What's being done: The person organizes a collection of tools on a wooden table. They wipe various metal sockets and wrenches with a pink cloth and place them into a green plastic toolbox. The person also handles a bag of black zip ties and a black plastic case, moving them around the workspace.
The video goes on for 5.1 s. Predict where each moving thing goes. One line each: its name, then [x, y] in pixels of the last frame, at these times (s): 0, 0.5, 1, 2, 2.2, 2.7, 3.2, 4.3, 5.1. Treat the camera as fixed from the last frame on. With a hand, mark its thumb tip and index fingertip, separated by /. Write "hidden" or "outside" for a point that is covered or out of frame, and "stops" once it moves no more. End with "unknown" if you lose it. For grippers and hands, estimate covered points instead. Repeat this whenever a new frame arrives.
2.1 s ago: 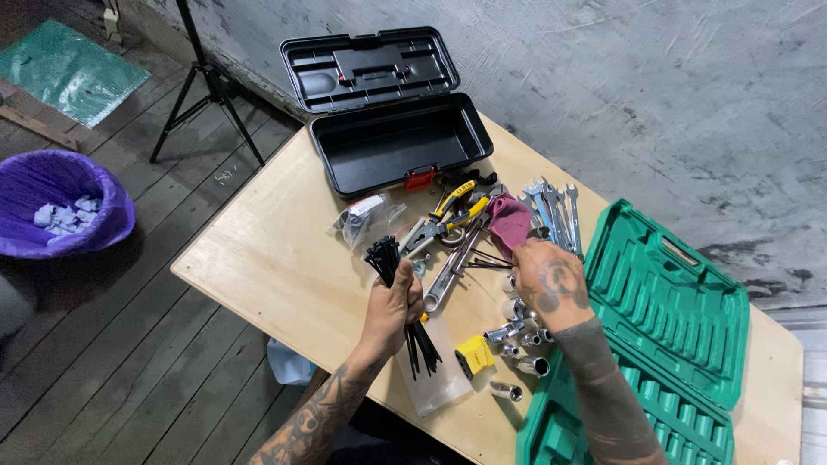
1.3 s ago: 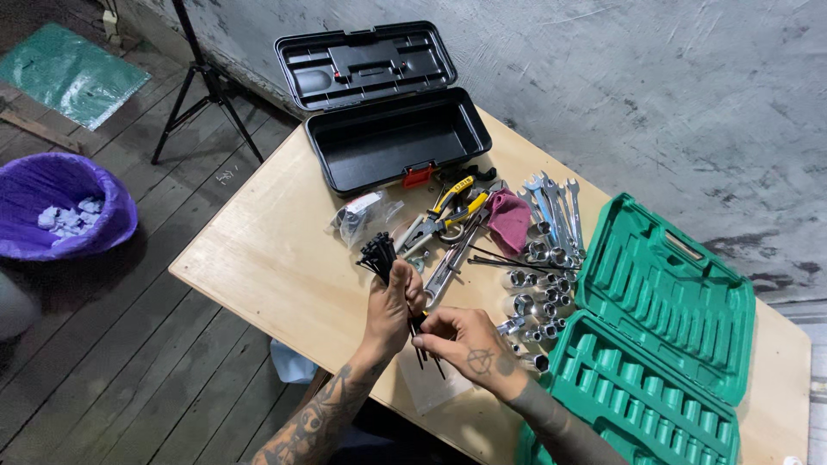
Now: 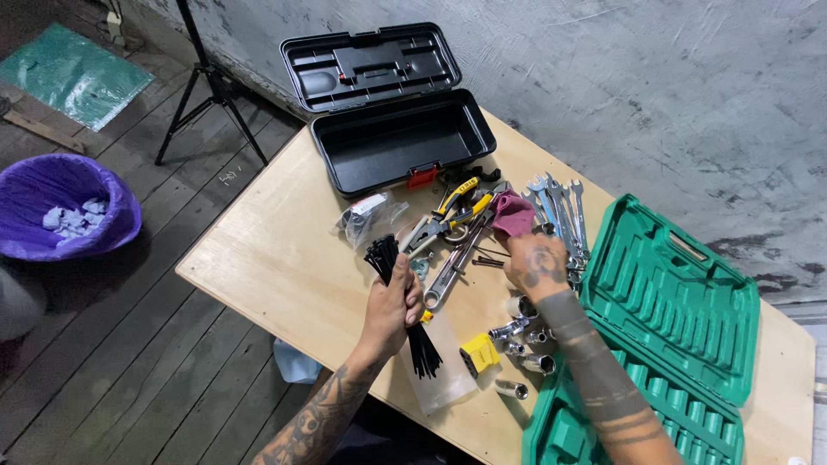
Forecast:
bundle of black zip ties: [403, 305] [407, 305] [416, 306] [412, 296] [413, 296] [424, 298] [420, 298] [413, 301] [537, 319]
left hand: [399, 255]/[406, 286] [404, 260]/[407, 294] [416, 263]/[421, 293] [408, 250]/[414, 282] [410, 251]/[415, 279] [427, 259]/[424, 290] [423, 258]/[428, 291] [419, 257]/[414, 290] [562, 333]/[562, 327]
right hand: [513, 258]/[516, 254] [511, 259]/[514, 260] [432, 323]/[440, 323] [520, 252]/[521, 255] [517, 257]/[523, 256] [491, 274]/[489, 277] [447, 309]/[450, 308] [513, 255]/[519, 250] [498, 373]/[533, 304]

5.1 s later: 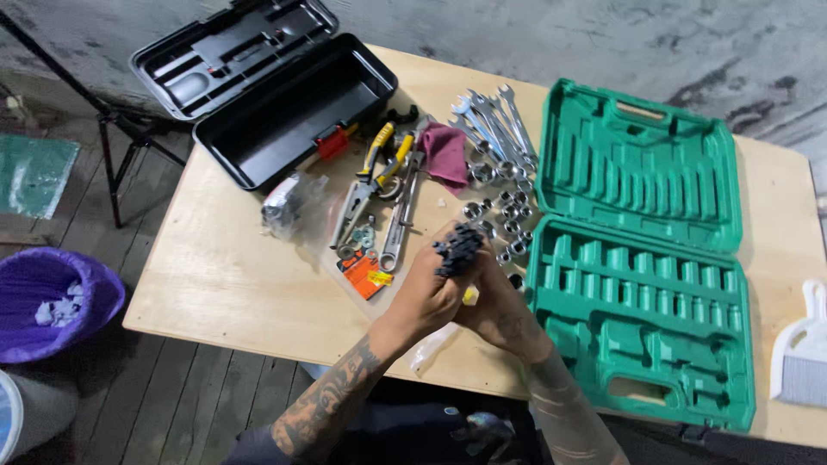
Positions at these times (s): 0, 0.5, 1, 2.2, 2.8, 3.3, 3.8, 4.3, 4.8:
bundle of black zip ties: [460, 256] [514, 309] [509, 348] [509, 213] [455, 193] [456, 191] [448, 185] [433, 186] [411, 187]
left hand: [481, 262]/[480, 255] [556, 337]/[547, 302] [562, 378]/[551, 353] [570, 251]/[547, 219] [473, 208]/[471, 183] [487, 196]/[468, 198] [480, 178]/[465, 197] [467, 208]/[454, 205] [446, 156]/[453, 154]
right hand: [444, 321]/[461, 241] [502, 316]/[490, 288] [477, 347]/[475, 330] [528, 219]/[501, 203] [466, 182]/[447, 176] [458, 172]/[437, 168] [430, 234]/[428, 197] [402, 219]/[395, 184] [447, 238]/[450, 142]

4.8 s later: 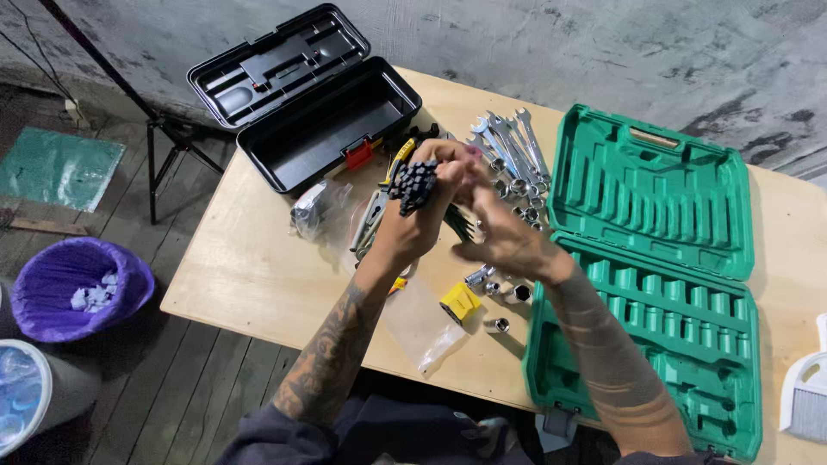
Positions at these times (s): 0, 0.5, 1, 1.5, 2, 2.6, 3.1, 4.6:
bundle of black zip ties: [424, 194] [379, 196] [410, 314] [400, 317] [402, 301] [395, 268] [408, 255] [520, 126]
clear plastic bag with orange label: [401, 291] [401, 291] [401, 291] [374, 282] [375, 275] [396, 279] [421, 285] [479, 164]
left hand: [456, 167]/[463, 166] [420, 195]/[406, 171] [339, 263]/[319, 252] [337, 261]/[320, 254] [346, 257]/[330, 252] [360, 241]/[341, 228] [361, 224]/[354, 212] [501, 211]/[461, 91]
right hand: [455, 242]/[462, 154] [393, 215]/[386, 199] [390, 332]/[403, 308] [377, 330]/[388, 297] [391, 312]/[392, 288] [402, 283]/[402, 265] [413, 279]/[418, 275] [507, 127]/[492, 117]

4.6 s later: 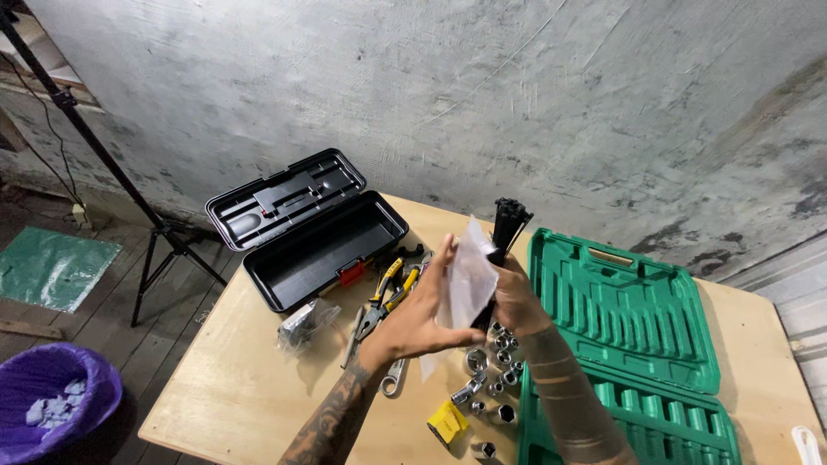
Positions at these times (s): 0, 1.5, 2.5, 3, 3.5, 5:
bundle of black zip ties: [498, 256] [455, 267] [453, 291] [444, 303] [436, 319] [414, 308]
clear plastic bag with orange label: [463, 291] [455, 273] [454, 287] [445, 299] [434, 293] [401, 279]
left hand: [484, 340]/[445, 232] [480, 293]/[435, 241] [436, 292]/[442, 281] [428, 317]/[436, 304] [428, 310]/[433, 317] [397, 289]/[395, 269]
right hand: [486, 256]/[473, 247] [463, 214]/[482, 150] [473, 298]/[465, 291] [468, 314]/[454, 304] [463, 312]/[459, 292] [428, 345]/[405, 335]

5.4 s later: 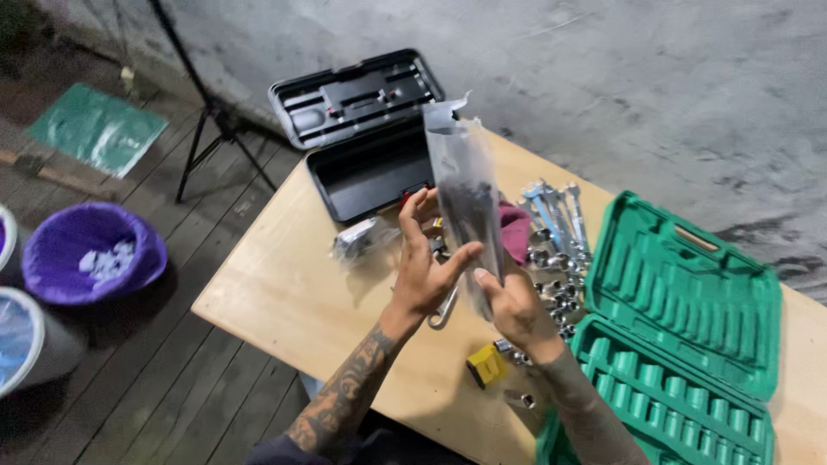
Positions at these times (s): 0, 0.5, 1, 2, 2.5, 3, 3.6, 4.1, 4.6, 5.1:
bundle of black zip ties: [473, 239] [338, 301] [318, 323] [330, 322] stops
clear plastic bag with orange label: [467, 213] [325, 278] [306, 307] [318, 310] stops
black plastic toolbox with red latch: [385, 165] [385, 165] [385, 165] [385, 165] [387, 165] [392, 155] [547, 188] [694, 389] [657, 430] [648, 439]
left hand: [481, 246]/[426, 187] [314, 274]/[324, 252] [271, 290]/[229, 262] [385, 253]/[386, 238] [325, 186]/[288, 157] [315, 189]/[293, 150] [433, 204]/[443, 140] [601, 365]/[642, 323] [596, 405]/[628, 369] [601, 424]/[628, 385]
right hand: [479, 278]/[476, 249] [358, 301]/[358, 256] [337, 307]/[324, 281] [437, 287]/[439, 281] [471, 155]/[482, 144] [483, 150]/[485, 144] [695, 239]/[707, 227] outside outside outside

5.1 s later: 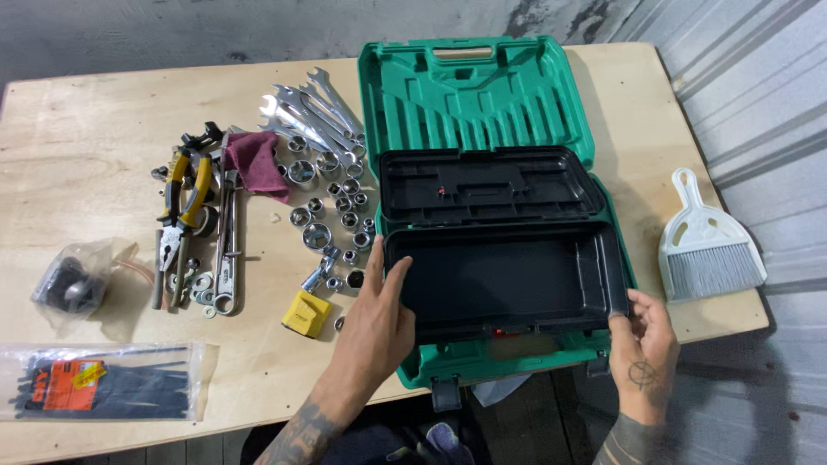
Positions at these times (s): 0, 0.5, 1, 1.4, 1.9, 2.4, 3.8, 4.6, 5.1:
black plastic toolbox with red latch: [504, 278] [516, 267] [537, 261] [536, 273] [528, 269] stops
small metal washer: hidden hidden hidden hidden hidden hidden hidden [146, 305] [140, 349]
left hand: [397, 313]/[403, 260] [400, 315]/[404, 270] [409, 340]/[412, 297] [416, 338]/[417, 293] [356, 312]/[341, 280] [99, 350]/[85, 332] [157, 338]/[144, 312] [141, 346]/[122, 309] [155, 360]/[137, 336]
right hand: [615, 310]/[626, 293] [548, 291]/[576, 275] [478, 337]/[488, 314] [464, 347]/[481, 325] [377, 305]/[386, 292] [194, 324]/[193, 316] [179, 302]/[189, 291] [158, 314]/[167, 304] [175, 310]/[184, 309]

